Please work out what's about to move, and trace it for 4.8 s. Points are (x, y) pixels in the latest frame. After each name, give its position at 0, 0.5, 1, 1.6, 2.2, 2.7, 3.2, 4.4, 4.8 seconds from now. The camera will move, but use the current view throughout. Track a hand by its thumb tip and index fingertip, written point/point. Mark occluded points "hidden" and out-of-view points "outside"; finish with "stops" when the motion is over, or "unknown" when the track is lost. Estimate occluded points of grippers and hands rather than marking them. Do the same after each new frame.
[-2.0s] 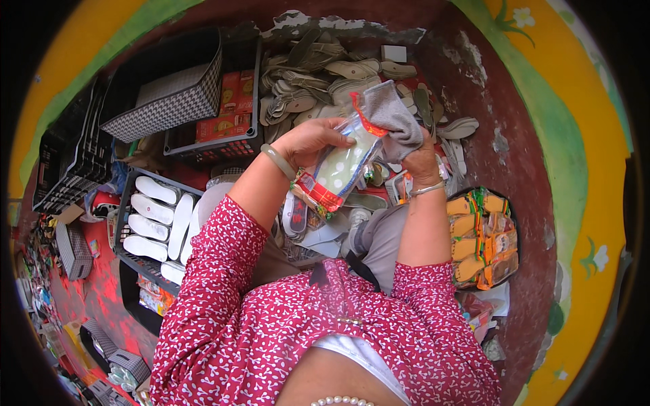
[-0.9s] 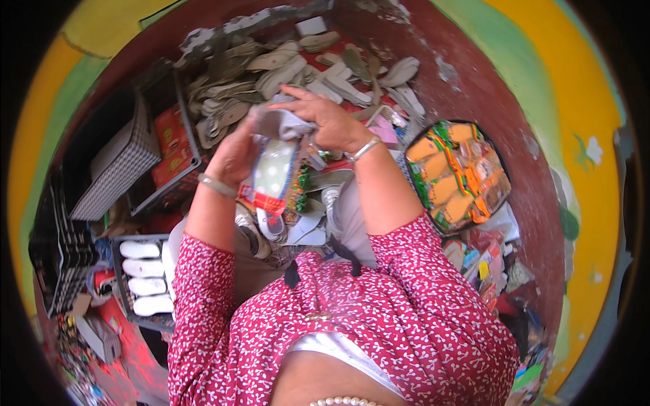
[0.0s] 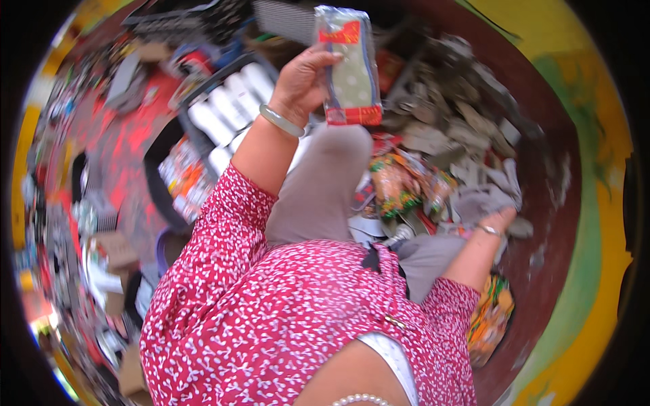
green polka-dot insole packet: (348, 69) (172, 197) (191, 183) (216, 177) hidden hidden hidden hidden hidden
grey cloth: (485, 199) (470, 189) (470, 213) (463, 216) (485, 199) (510, 225) (517, 215) (514, 200) (486, 182)
pink insoles in orange-trimmed packet: hidden hidden hidden hidden hidden (411, 160) (411, 160) (431, 143) (486, 151)
left hand: (338, 56)/(351, 42) (159, 191)/(155, 187) (190, 182)/(184, 179) (224, 183)/(212, 187) (203, 184)/(205, 181) (200, 145)/(202, 140) (404, 97)/(409, 96) (420, 143)/(422, 145) (479, 147)/(487, 154)
right hand: (516, 182)/(508, 167) (489, 167)/(479, 156) (484, 188)/(476, 180) (479, 185)/(470, 180) (510, 195)/(507, 176) (526, 219)/(530, 212) (540, 218)/(530, 199) (537, 196)/(519, 178) (481, 165)/(481, 155)

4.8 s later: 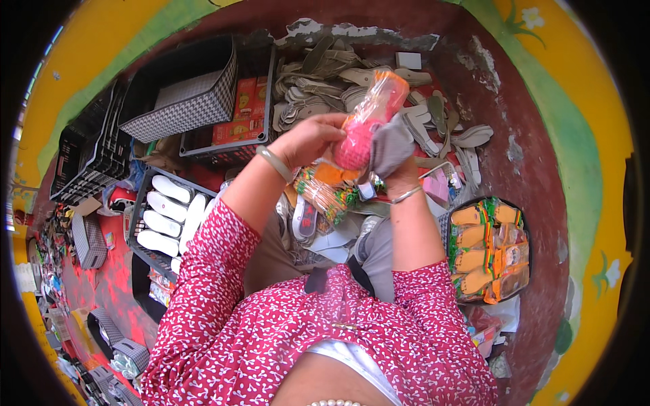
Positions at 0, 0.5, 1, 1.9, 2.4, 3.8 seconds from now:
grey cloth: (390, 146) (377, 142) (402, 148) (382, 151) (418, 139) (361, 143)
pink insoles in orange-trimmed packet: (370, 120) (368, 132) (370, 143) (347, 158) (347, 157) (348, 109)
left hand: (347, 133)/(364, 128) (344, 164)/(357, 141) (350, 168)/(362, 148) (331, 171)/(344, 155) (319, 170)/(333, 155) (341, 111)/(349, 119)
right hand: (374, 136)/(369, 125) (380, 123)/(379, 117) (412, 119)/(394, 112) (387, 130)/(386, 125) (441, 119)/(430, 118) (381, 125)/(381, 124)

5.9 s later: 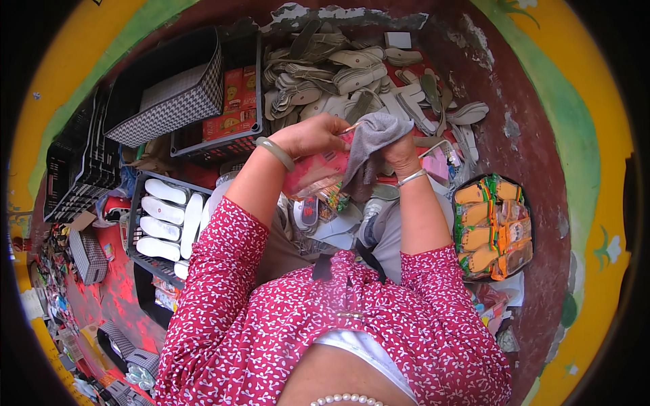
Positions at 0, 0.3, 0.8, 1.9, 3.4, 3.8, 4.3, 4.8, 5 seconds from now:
grey cloth: (374, 140) (376, 141) (396, 139) (405, 123) (407, 128) (398, 120) (399, 120) (414, 113) (399, 118)
pink insoles in orange-trimmed packet: (323, 165) (323, 163) (331, 152) (338, 150) (358, 92) (341, 96) (339, 95) (306, 81) (339, 101)
left hand: (349, 150)/(355, 145) (342, 156)/(351, 149) (339, 150)/(349, 142) (351, 144)/(353, 136) (358, 104)/(366, 94) (338, 96)/(343, 90) (335, 95)/(340, 88) (296, 77)/(300, 66) (338, 102)/(345, 95)
right hand: (361, 134)/(359, 126) (369, 131)/(369, 126) (412, 113)/(408, 108) (420, 100)/(411, 100) (418, 109)/(411, 104) (408, 102)/(399, 101) (412, 101)/(407, 100) (432, 104)/(422, 96) (382, 124)/(377, 101)

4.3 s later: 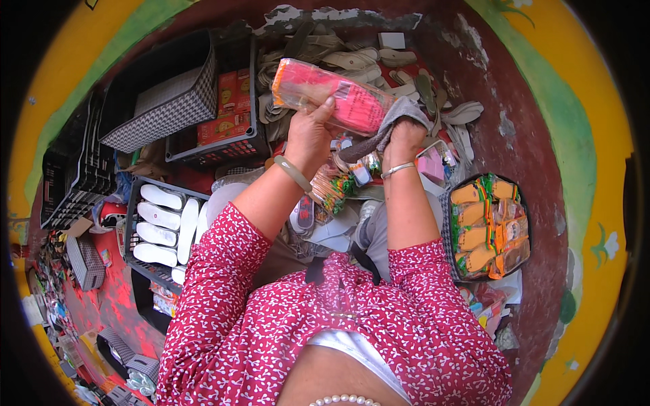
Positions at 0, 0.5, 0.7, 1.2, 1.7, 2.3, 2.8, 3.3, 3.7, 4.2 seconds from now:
grey cloth: (394, 122) (409, 115) (394, 120) (376, 138) (393, 113) (362, 138) (362, 145) (356, 147) (388, 121) (357, 126)
pink insoles in orange-trimmed packet: (333, 97) (300, 84) (333, 104) (315, 88) (297, 84) (330, 93) (315, 85) (300, 100) (304, 100) (338, 119)
left hand: (329, 99)/(334, 91) (289, 80)/(294, 69) (332, 105)/(339, 97) (310, 85)/(315, 75) (289, 77)/(294, 69) (334, 99)/(342, 94) (317, 86)/(323, 80) (306, 85)/(311, 80) (294, 87)/(312, 72) (330, 98)/(362, 109)
right hand: (407, 103)/(402, 102) (427, 106)/(416, 97) (377, 126)/(371, 103) (362, 128)/(356, 117) (381, 123)/(372, 96) (348, 125)/(344, 118) (355, 130)/(352, 118) (334, 145)/(333, 133) (379, 124)/(385, 98) (331, 125)/(354, 93)

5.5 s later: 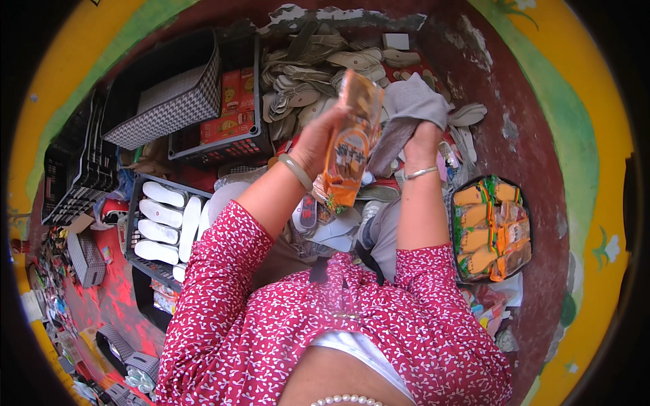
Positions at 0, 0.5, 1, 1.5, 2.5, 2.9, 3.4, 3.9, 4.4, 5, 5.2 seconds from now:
grey cloth: (408, 112) (385, 140) (366, 136) (360, 145) (350, 140) (344, 142) (345, 146) (388, 120) (360, 139) (378, 128) (377, 131)
pink insoles in orange-trimmed packet: (352, 139) (306, 94) (333, 93) (307, 90) (304, 88) (301, 91) (299, 91) (310, 87) (321, 95) (299, 84) (374, 133)
left hand: (348, 109)/(369, 107) (300, 76)/(305, 59) (342, 97)/(349, 91) (311, 85)/(312, 73) (313, 87)/(310, 78) (304, 86)/(303, 78) (296, 83)/(294, 73) (316, 82)/(320, 71) (326, 87)/(329, 77) (293, 75)/(310, 67) (354, 127)/(363, 123)
right hand: (429, 96)/(415, 85) (362, 127)/(350, 107) (351, 128)/(349, 120) (351, 133)/(346, 128) (338, 126)/(336, 118) (334, 129)/(329, 123) (332, 138)/(329, 130) (368, 129)/(371, 115) (345, 132)/(345, 125) (372, 119)/(369, 112) (373, 119)/(365, 111)

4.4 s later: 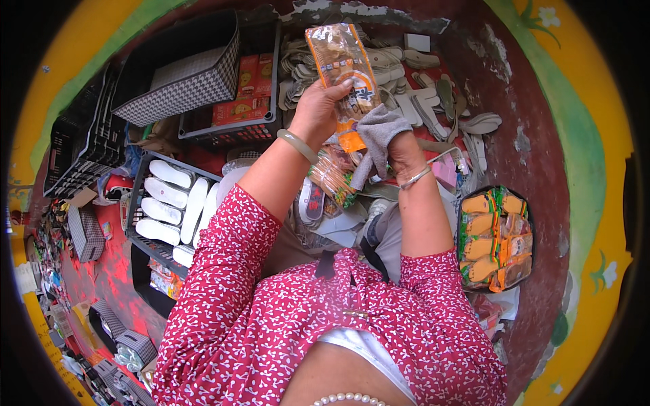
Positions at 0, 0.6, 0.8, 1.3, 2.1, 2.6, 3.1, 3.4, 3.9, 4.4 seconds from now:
grey cloth: (378, 135) (396, 126) (395, 129) (391, 135) (385, 144) (376, 144) (377, 146) (378, 143) (384, 139) (416, 120)
pink insoles in orange-trimmed packet: (347, 86) (328, 73) (397, 130) (414, 133) (497, 267) (489, 271) (483, 271) (483, 270) (496, 279) (496, 279)
left hand: (349, 80)/(352, 70) (317, 64)/(334, 58) (373, 122)/(382, 120) (375, 111)/(382, 107) (379, 127)/(386, 128) (373, 124)/(378, 127) (374, 127)/(378, 129) (375, 125)/(379, 126) (372, 110)/(386, 108) (340, 93)/(344, 92)
right hand: (364, 127)/(364, 120) (391, 117)/(388, 109) (392, 117)/(385, 108) (395, 133)/(386, 128) (503, 273)/(507, 266) (484, 262)/(499, 259) (468, 261)/(484, 260) (471, 259)/(487, 257) (471, 196)/(483, 180) (447, 116)/(437, 108)

